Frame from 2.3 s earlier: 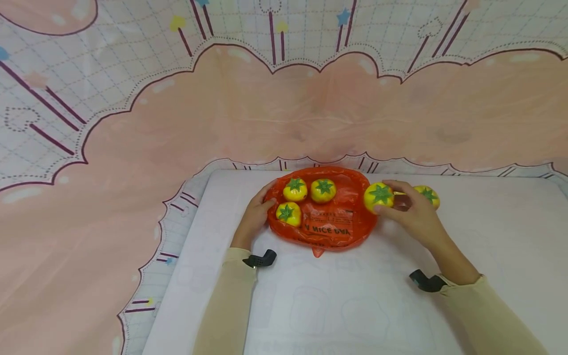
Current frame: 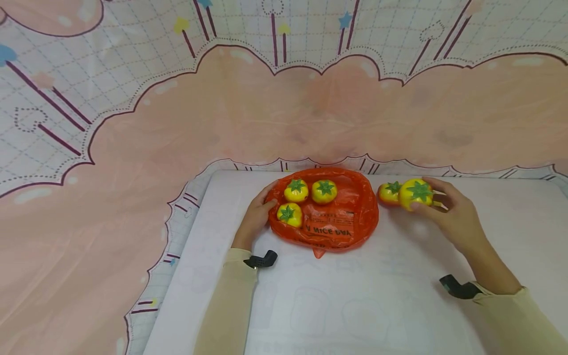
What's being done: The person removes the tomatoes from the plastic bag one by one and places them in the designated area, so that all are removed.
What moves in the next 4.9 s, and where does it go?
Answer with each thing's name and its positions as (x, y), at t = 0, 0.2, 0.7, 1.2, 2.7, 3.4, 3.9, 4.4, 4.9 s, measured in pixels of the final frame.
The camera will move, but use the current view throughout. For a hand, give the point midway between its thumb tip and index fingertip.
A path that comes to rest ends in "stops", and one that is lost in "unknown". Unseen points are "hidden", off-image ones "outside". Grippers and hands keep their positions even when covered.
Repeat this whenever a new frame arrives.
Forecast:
yellow tomato with green stem: (415, 195) (419, 195) (430, 190) (440, 191) (461, 197) (459, 201) stops
right hand: (411, 190) (415, 189) (425, 185) (435, 184) (458, 188) (456, 191) stops

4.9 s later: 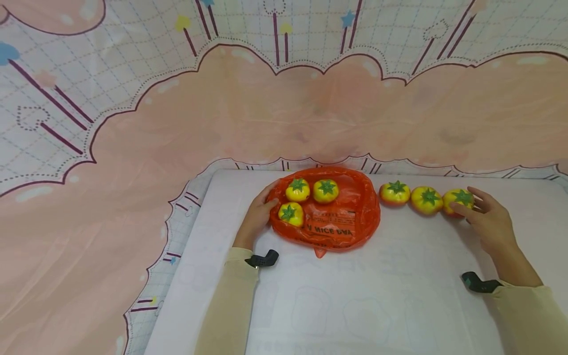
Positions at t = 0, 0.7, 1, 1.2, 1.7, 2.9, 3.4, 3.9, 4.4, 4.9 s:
right hand: (455, 191) (465, 188) (464, 182) (453, 180) (426, 178) (366, 179) (347, 182) (337, 183) (329, 184) (324, 184)

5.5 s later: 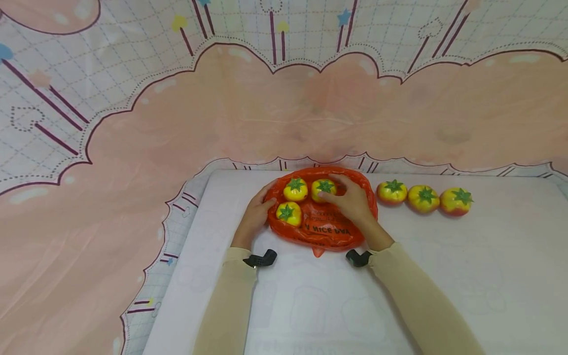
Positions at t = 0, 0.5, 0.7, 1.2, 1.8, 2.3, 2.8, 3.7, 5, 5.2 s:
yellow tomato with green stem: (324, 190) (324, 190) (323, 191) (324, 191) (325, 190) (327, 189) (331, 190) (343, 187) (363, 188) (367, 188)

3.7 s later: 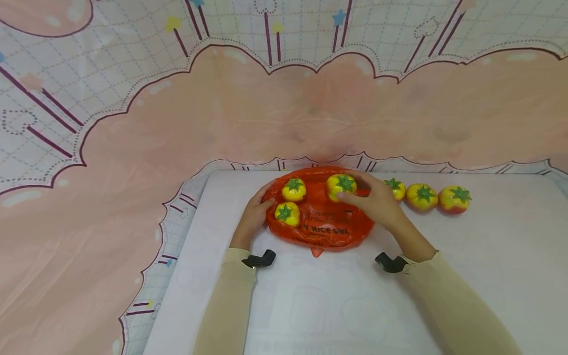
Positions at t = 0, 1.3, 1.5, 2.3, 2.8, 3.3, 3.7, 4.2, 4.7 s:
yellow tomato with green stem: (341, 187) (361, 188) (364, 188) (376, 190) (381, 192) (387, 194) (391, 196) (395, 202) (396, 204)
right hand: (335, 183) (356, 183) (359, 182) (370, 183) (375, 186) (382, 189) (387, 193) (390, 198) (392, 201)

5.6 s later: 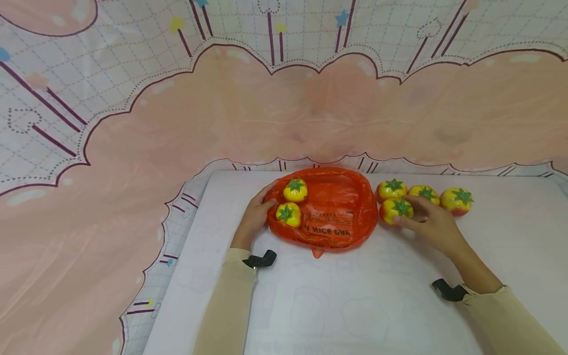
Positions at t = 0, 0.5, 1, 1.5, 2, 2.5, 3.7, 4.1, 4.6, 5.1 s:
right hand: (392, 208) (392, 210) (391, 211) (390, 212) (390, 213) (390, 212) (392, 204) (388, 201) (376, 199) (362, 200)

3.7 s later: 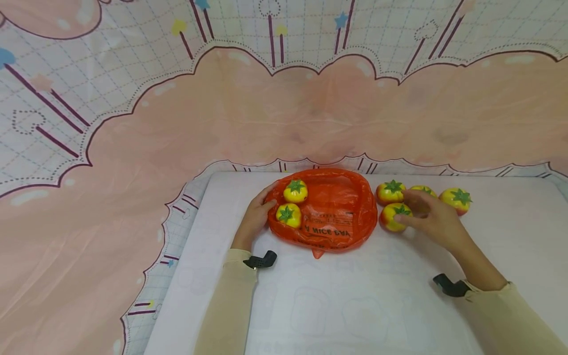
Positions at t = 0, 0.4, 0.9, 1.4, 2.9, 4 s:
right hand: (392, 204) (388, 200) (376, 198) (361, 200) (326, 207) (300, 211)

